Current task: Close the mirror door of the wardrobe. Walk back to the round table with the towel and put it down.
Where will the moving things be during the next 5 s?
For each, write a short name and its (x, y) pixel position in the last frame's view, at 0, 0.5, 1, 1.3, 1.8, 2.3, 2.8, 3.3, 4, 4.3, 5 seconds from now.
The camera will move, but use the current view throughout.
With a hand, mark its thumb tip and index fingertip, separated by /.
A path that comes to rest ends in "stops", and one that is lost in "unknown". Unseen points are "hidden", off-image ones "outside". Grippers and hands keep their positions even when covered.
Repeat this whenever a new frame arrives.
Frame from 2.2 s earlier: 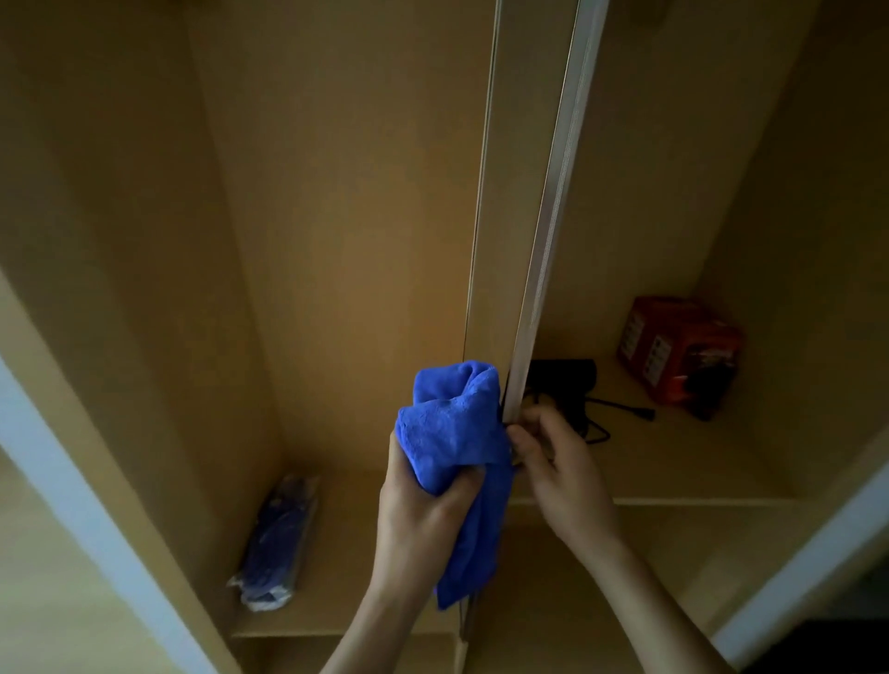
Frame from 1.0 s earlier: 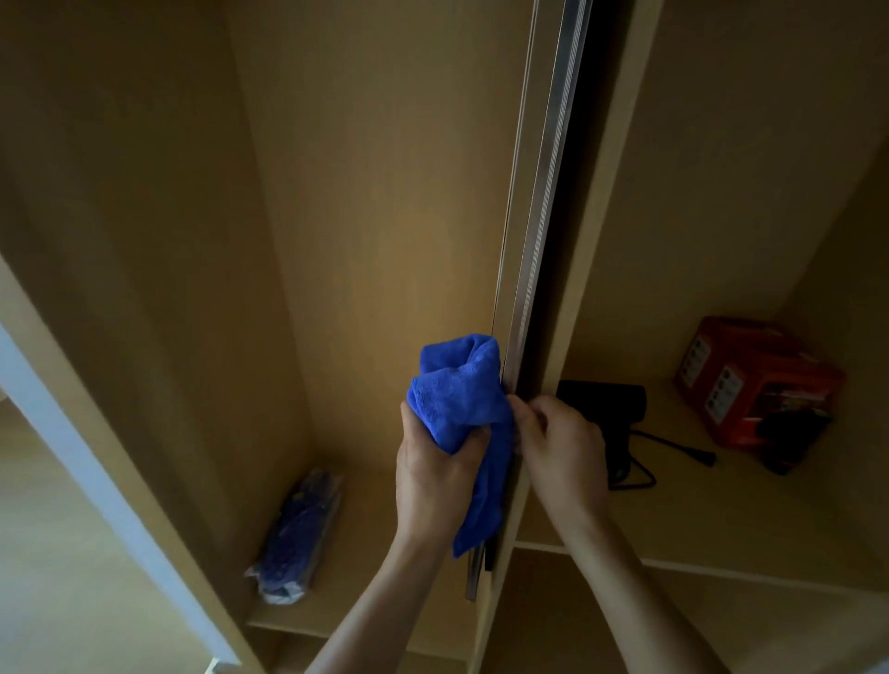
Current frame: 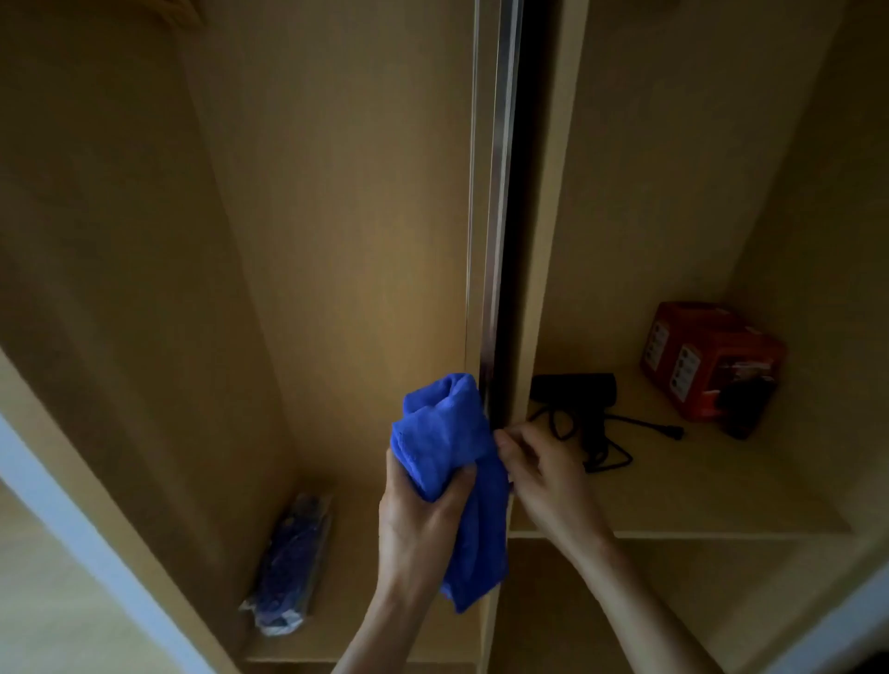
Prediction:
blue towel: (456, 466) (434, 627) outside outside outside outside hidden hidden hidden hidden hidden
metal-framed mirror door: (485, 278) (465, 316) (465, 316) (465, 316) (465, 316) hidden hidden hidden hidden hidden hidden
left hand: (467, 463)/(434, 431) (424, 561)/(441, 542) (422, 584)/(453, 584) (461, 578)/(485, 571) outside outside unknown
right hand: (498, 435)/(487, 438) (487, 531)/(437, 544) (518, 584)/(462, 588) (584, 647)/(577, 623) outside unknown

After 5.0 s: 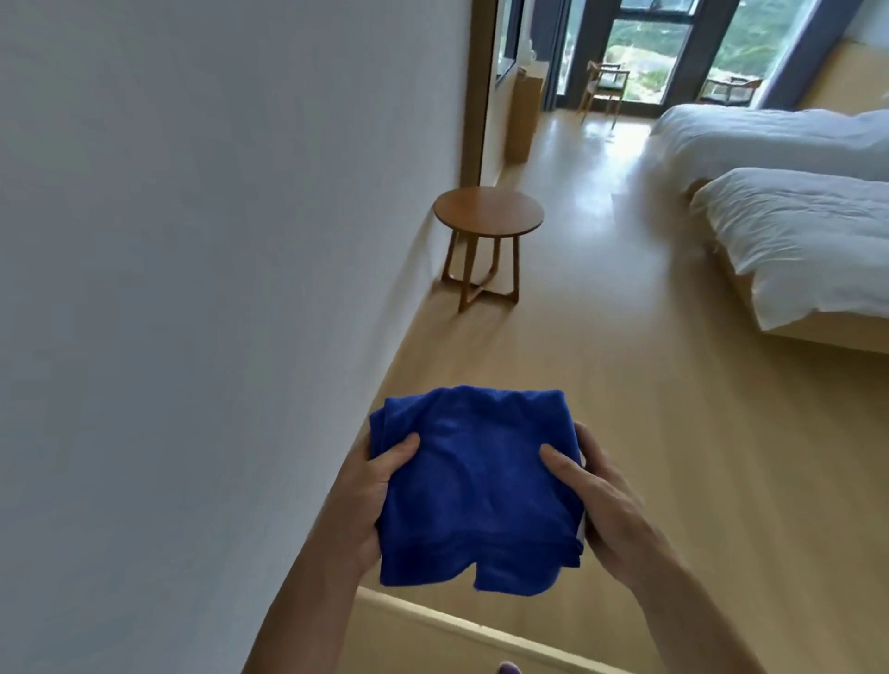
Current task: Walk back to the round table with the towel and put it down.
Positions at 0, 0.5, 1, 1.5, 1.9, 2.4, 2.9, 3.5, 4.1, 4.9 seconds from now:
blue towel: (478, 486) (557, 351) (597, 291) (578, 213) (581, 195) (596, 168) (570, 148) (544, 144) (525, 155) (501, 197)
left hand: (421, 433)/(427, 415) (515, 310)/(523, 310) (564, 252)/(571, 257) (549, 181)/(554, 190) (553, 171)/(556, 178) (572, 149)/(573, 156) (548, 135)/(551, 143) (522, 142)/(523, 146) (505, 155)/(504, 159) (494, 205)/(488, 202)
right hand: (540, 450)/(534, 421) (601, 326)/(594, 322) (635, 277)/(631, 272) (611, 197)/(617, 189) (609, 181)/(614, 176) (618, 156)/(616, 156) (586, 139)/(584, 134) (548, 134)/(542, 130) (525, 147)/(518, 144) (504, 190)/(500, 191)

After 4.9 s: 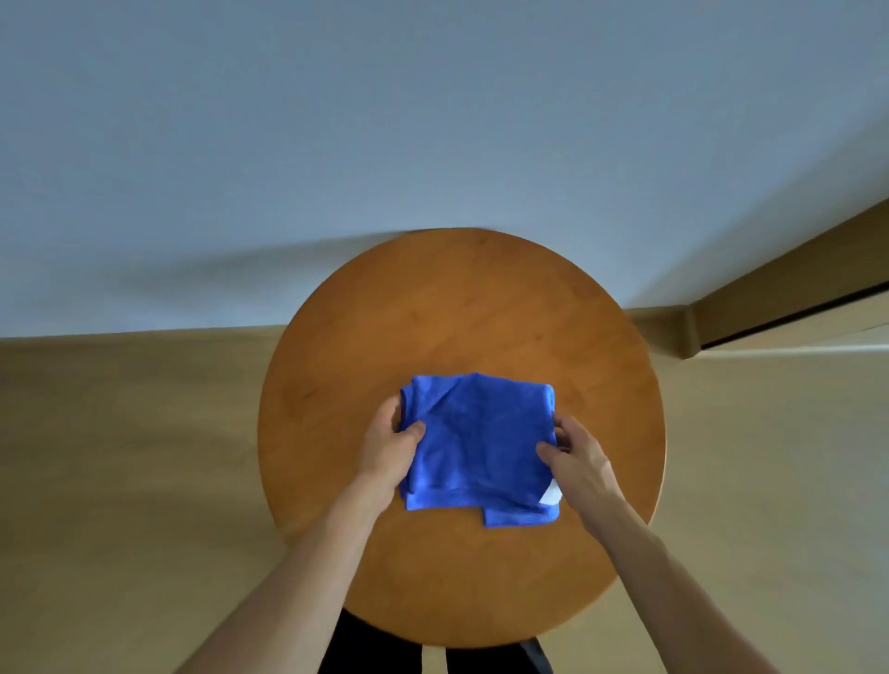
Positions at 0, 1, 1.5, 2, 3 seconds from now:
blue towel: (481, 445) (474, 434) (463, 408) (462, 409) (457, 412)
left hand: (420, 425)/(425, 401) (433, 360)/(428, 354) (419, 351)/(413, 333) (415, 398)/(385, 376) (426, 392)/(410, 349)
right hand: (543, 447)/(533, 427) (515, 376)/(525, 412) (525, 362)/(521, 372) (511, 414)/(517, 413) (480, 414)/(517, 362)

